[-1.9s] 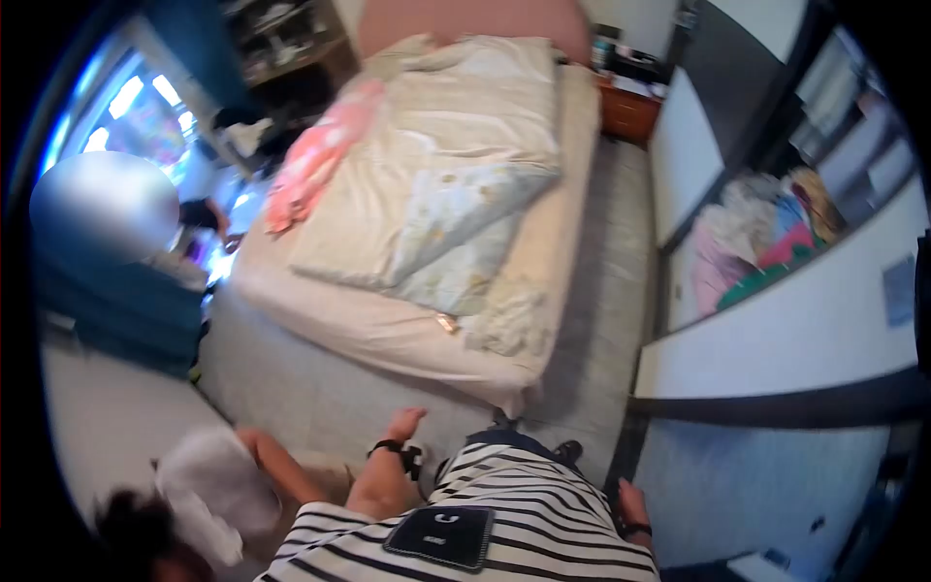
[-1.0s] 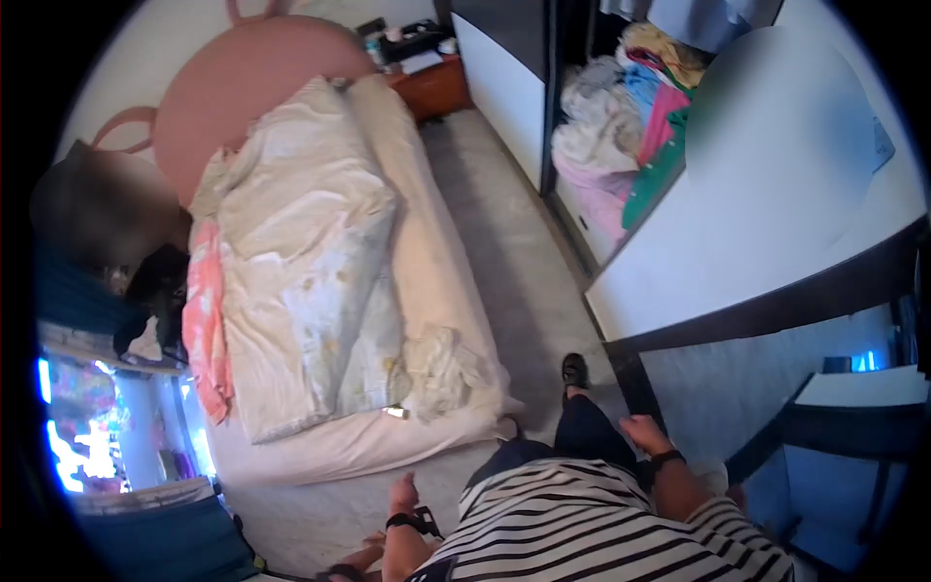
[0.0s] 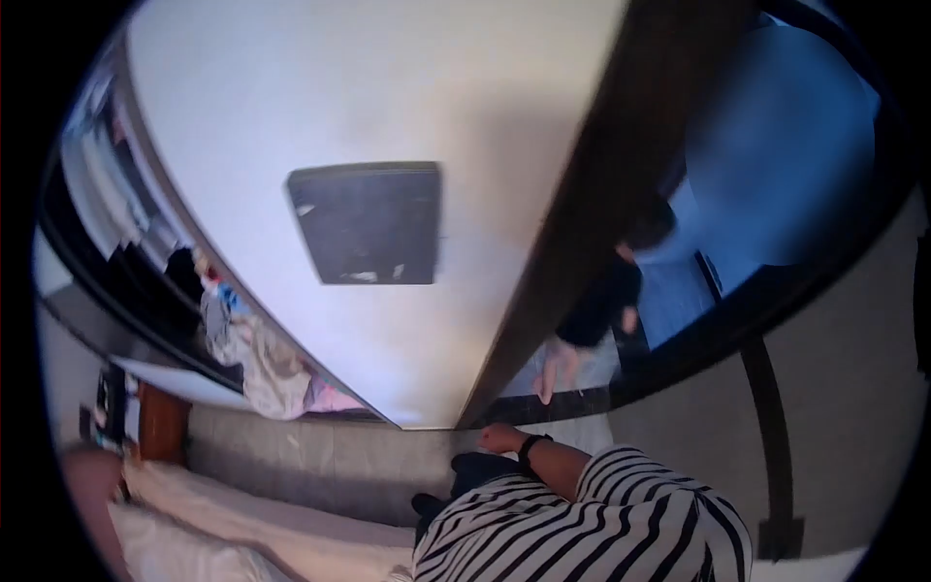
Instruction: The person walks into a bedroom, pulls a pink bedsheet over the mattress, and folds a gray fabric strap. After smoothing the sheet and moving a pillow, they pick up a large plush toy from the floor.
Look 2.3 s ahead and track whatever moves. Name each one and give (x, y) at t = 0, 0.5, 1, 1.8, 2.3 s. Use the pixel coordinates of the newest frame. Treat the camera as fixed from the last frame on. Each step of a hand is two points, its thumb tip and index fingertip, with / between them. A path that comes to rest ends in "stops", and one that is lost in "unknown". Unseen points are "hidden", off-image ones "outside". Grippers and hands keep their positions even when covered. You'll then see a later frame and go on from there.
left hand: (403, 540)/(401, 539) (345, 541)/(339, 528) (411, 517)/(407, 525) (553, 345)/(542, 354) (558, 214)/(556, 221)
right hand: (479, 444)/(487, 446) (560, 501)/(562, 499) (595, 475)/(597, 476) (650, 394)/(649, 399) (658, 302)/(658, 307)

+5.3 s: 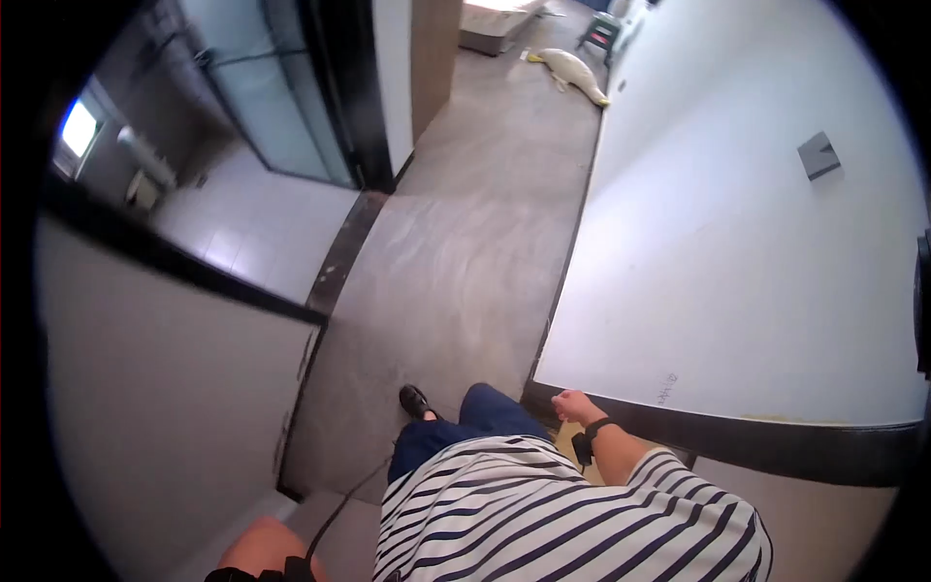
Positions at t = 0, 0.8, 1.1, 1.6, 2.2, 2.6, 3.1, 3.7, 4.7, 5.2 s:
pink bedsheet: (495, 7) (495, 7) (495, 7) (495, 7) (495, 7) (495, 7) (495, 7) outside outside (457, 5)

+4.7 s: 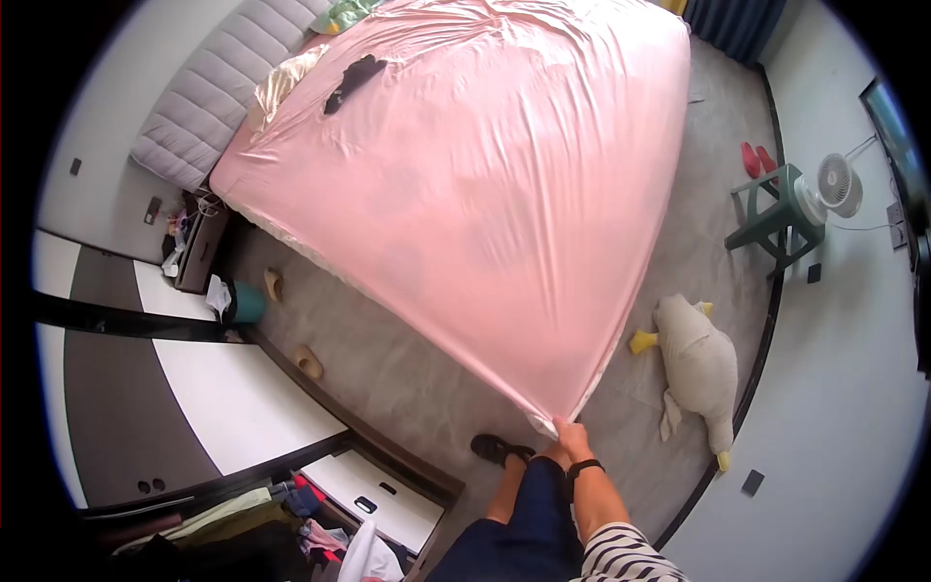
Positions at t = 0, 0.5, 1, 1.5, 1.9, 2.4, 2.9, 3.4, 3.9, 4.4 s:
pink bedsheet: (487, 160) (483, 138) stops

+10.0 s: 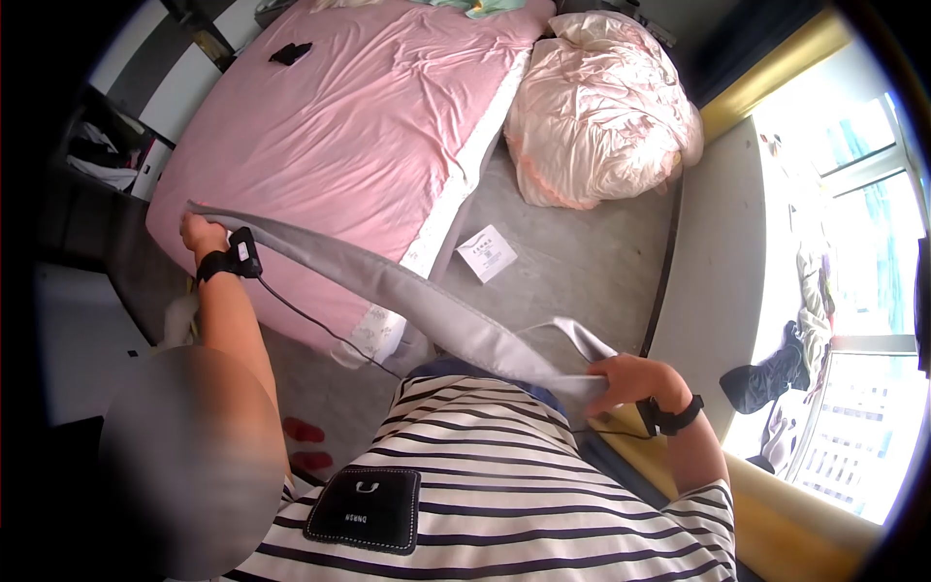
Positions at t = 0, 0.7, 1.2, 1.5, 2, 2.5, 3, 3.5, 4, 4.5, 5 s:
gray fabric strap: (422, 306) (366, 231) (475, 213) (468, 210) (526, 295) (553, 340) (531, 339) (558, 211) (539, 202) (529, 234) (523, 250)
left hand: (194, 206)/(199, 201) (212, 179)/(226, 170) (462, 188)/(483, 178) (440, 161)/(467, 153) (504, 305)/(528, 305) (531, 347)/(543, 352) (493, 306)/(499, 300) (555, 238)/(561, 206) (555, 222)/(555, 196) (525, 229)/(532, 227) (503, 227)/(522, 233)
right hand: (596, 409)/(593, 377) (624, 320)/(628, 316) (479, 289)/(469, 291) (501, 285)/(496, 307) (584, 256)/(582, 243) (592, 277)/(597, 263) (572, 332)/(578, 325) (555, 297)/(568, 271) (573, 264)/(591, 265) (555, 258)/(550, 255) (546, 249)/(543, 254)

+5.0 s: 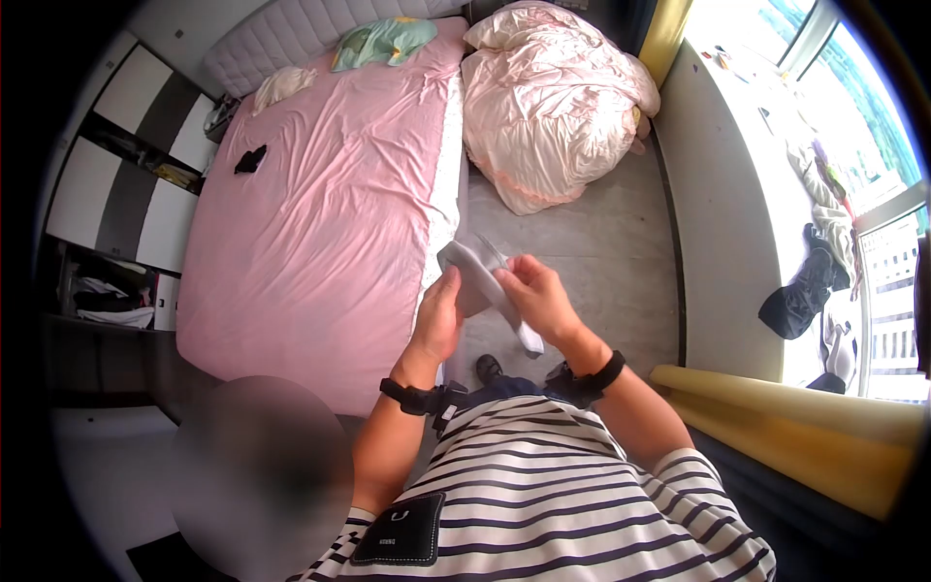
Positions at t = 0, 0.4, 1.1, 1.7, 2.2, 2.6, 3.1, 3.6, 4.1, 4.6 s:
gray fabric strap: (480, 279) (468, 269) (428, 269) (520, 322) (503, 282) (461, 283) (384, 256) (432, 263) (435, 271) (497, 343)
left hand: (452, 267)/(477, 263) (446, 243)/(477, 232) (368, 232)/(412, 207) (507, 346)/(535, 350) (478, 311)/(500, 315) (391, 258)/(414, 251) (354, 234)/(372, 209) (418, 260)/(438, 227) (418, 261)/(436, 231) (481, 366)/(516, 345)
right hand: (500, 270)/(502, 275) (480, 318)/(479, 311) (493, 347)/(486, 339) (529, 247)/(544, 221) (513, 295)/(507, 223) (570, 323)/(554, 309) (516, 356)/(514, 336) (463, 310)/(461, 303) (481, 334)/(481, 320) (519, 279)/(509, 279)

